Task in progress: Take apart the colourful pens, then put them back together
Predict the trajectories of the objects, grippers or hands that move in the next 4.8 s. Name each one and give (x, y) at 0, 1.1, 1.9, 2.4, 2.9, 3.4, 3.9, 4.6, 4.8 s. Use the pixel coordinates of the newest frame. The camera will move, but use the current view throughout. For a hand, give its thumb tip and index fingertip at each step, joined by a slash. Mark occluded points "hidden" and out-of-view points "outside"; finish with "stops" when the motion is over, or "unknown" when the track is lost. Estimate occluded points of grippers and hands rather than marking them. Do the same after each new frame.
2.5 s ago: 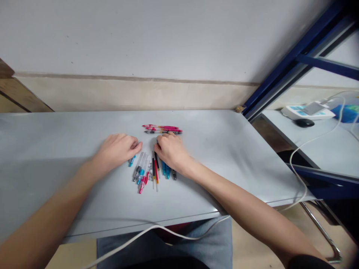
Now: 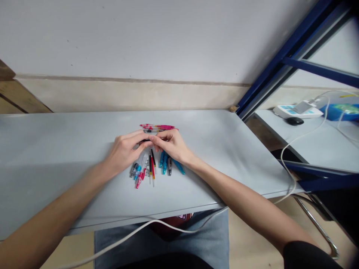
blue pen grip section: (179, 167) (179, 167) (179, 167) (179, 167) (179, 167) (179, 162) (163, 133) (163, 136) (162, 137)
dark ink refill: hidden (149, 133) (150, 135) (152, 136) hidden hidden hidden (154, 139) (154, 139)
right hand: (150, 136)/(157, 151) (147, 165)/(147, 161) (163, 129)/(164, 124) (158, 133)/(160, 129) (152, 137)/(157, 138) (176, 164)/(182, 165) (166, 128)/(162, 129) (166, 133)/(165, 132) (165, 133)/(164, 137)

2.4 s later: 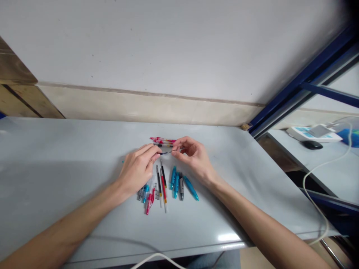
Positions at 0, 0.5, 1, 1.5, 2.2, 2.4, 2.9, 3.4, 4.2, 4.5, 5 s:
clear pen barrel with blue clicker: hidden (125, 164) (122, 162) (120, 163) (124, 161) (124, 163) (126, 168) (138, 163) (156, 156) stops
blue pen grip section: (191, 188) (191, 188) (191, 184) (176, 150) (176, 154) (175, 155) (174, 154) (174, 153) (175, 155) (177, 152) (178, 152)
left hand: (155, 154)/(161, 157) (166, 162)/(166, 161) (162, 155)/(165, 154) (159, 153)/(161, 156) (163, 157)/(165, 159) (164, 158)/(165, 160) (160, 161)/(173, 144) (163, 154)/(174, 140) (163, 157)/(161, 157) (162, 156)/(161, 157) (163, 154)/(163, 154)
right hand: (172, 152)/(175, 147) (166, 156)/(171, 157) (189, 186)/(195, 189) (181, 146)/(176, 147) (180, 152)/(179, 150) (179, 152)/(177, 156) (169, 157)/(162, 160) (178, 146)/(182, 160) (178, 149)/(181, 157) (180, 149)/(181, 154) (183, 147)/(183, 154)

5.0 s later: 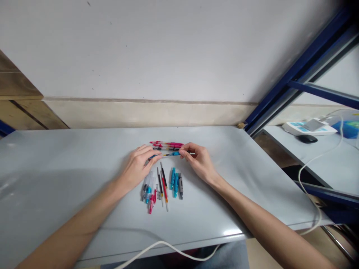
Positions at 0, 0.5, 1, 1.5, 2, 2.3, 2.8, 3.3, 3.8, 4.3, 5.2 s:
clear pen barrel with blue clicker: (154, 157) (160, 154) (157, 157) (158, 150) stops
clear pen barrel with grey clicker: (144, 191) (144, 191) (144, 191) (144, 191) (143, 187) (144, 175) (154, 160) (153, 162) (152, 161) hidden hidden
black ink refill: (160, 185) (160, 185) (160, 185) (160, 185) (160, 185) (164, 173) (173, 152) (169, 146) (168, 146) (157, 154) hidden
left hand: (162, 157)/(162, 157) (159, 156)/(162, 154) (158, 156)/(159, 157) (147, 167)/(142, 174) (150, 168)/(142, 175) (150, 162)/(143, 170) (157, 159)/(157, 158) (159, 160)/(158, 159) (159, 159)/(159, 158) (156, 156)/(161, 159) (151, 155)/(153, 161)
right hand: (180, 149)/(181, 156) (180, 150)/(180, 158) (180, 154)/(179, 161) (179, 156)/(176, 155) (165, 166)/(168, 167) (165, 161)/(168, 167) (172, 139)/(172, 149) (177, 137)/(176, 146) (174, 138)/(174, 147) (160, 151)/(166, 163) (159, 197)/(161, 194)

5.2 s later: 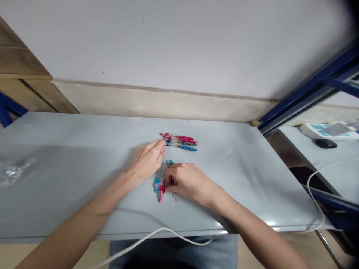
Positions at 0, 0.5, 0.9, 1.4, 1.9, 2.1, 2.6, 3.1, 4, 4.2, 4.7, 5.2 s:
clear pen barrel with grey clicker: hidden hidden hidden hidden (140, 161) (139, 161) (139, 161) (136, 159) (172, 153) (173, 151) (173, 143) (173, 151)
black ink refill: hidden hidden (170, 150) (173, 151) hidden hidden hidden hidden hidden hidden (178, 145) (178, 151)
grey pen grip section: (189, 181) (189, 181) (189, 181) (189, 181) (189, 181) (189, 181) (203, 144) (186, 144) (187, 155) (187, 153) (185, 147) (186, 152)
left hand: (162, 148)/(163, 154) (163, 148)/(162, 154) (167, 151)/(166, 158) (175, 157)/(170, 158) (176, 157)/(175, 158) (175, 158)/(176, 157) (174, 157)/(173, 162) (169, 153)/(171, 156) (172, 157)/(177, 143) (171, 160)/(183, 141) (167, 147)/(172, 138) (172, 152)/(170, 151)
right hand: (168, 188)/(171, 186) (175, 167)/(180, 165) (185, 141)/(186, 142) (176, 150)/(179, 150) (185, 157)/(178, 161) (185, 185)/(185, 157) (215, 130)/(197, 146) (196, 135)/(187, 142) (179, 150)/(178, 159) (175, 155)/(175, 162) (189, 140)/(187, 153) (187, 141)/(190, 157)

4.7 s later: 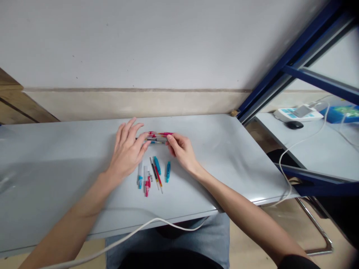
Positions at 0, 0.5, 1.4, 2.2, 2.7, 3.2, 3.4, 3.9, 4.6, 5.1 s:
clear pen barrel with grey clicker: (151, 140) (152, 147) (153, 144) (151, 150) stops
black ink refill: (158, 140) (159, 146) (162, 145) (161, 150) stops
grey pen grip section: (165, 142) (167, 146) (170, 146) (172, 149) stops
clear pen barrel with blue clicker: (140, 177) (140, 177) (140, 177) (139, 182) (131, 177) (133, 171) (134, 167) (140, 148) (140, 148) (132, 151)
dark ink refill: (154, 173) (154, 173) (154, 173) (154, 173) (153, 167) (157, 153) (159, 147) (163, 132) (153, 144) (142, 135)
left hand: (149, 144)/(152, 136) (154, 148)/(153, 147) (145, 143)/(153, 142) (141, 168)/(137, 166) (141, 162)/(139, 164) (143, 157)/(145, 156) (143, 155)/(144, 155) (149, 150)/(151, 144) (151, 147)/(153, 147) (146, 141)/(146, 150)
right hand: (167, 135)/(168, 148) (166, 136)/(171, 151) (174, 142)/(183, 149) (161, 167)/(160, 168) (159, 173)/(161, 177) unknown

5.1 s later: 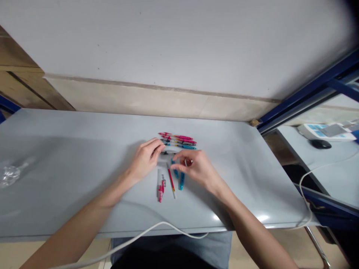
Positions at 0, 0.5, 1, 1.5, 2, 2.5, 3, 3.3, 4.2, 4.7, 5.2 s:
clear pen barrel with blue clicker: (152, 156) (145, 158) (146, 171) (146, 174) (145, 178) (137, 174) hidden hidden hidden (134, 156) (139, 160)
dark ink refill: (161, 139) (150, 129) (161, 151) (169, 153) hidden hidden hidden hidden hidden hidden hidden
blue pen grip section: (182, 181) (182, 181) (182, 181) (182, 181) (182, 181) (182, 181) (184, 179) (184, 144) (180, 150) (179, 148) (176, 155)
left hand: (164, 146)/(163, 153) (153, 132)/(150, 141) (166, 149)/(162, 156) (170, 154)/(165, 161) (172, 154)/(170, 158) (166, 150)/(164, 157) (167, 152)/(166, 158) (166, 155)/(170, 155) (169, 155)/(173, 153) (170, 153)/(170, 151) (173, 158)/(177, 150)
right hand: (169, 167)/(173, 164) (166, 184)/(166, 183) (177, 144)/(181, 143) (180, 144)/(181, 142) (172, 152)/(173, 150) (168, 163)/(165, 156) (185, 185)/(179, 187) (191, 140)/(189, 141) (190, 145)/(189, 148) (188, 149)/(184, 147) (182, 154)/(179, 154)

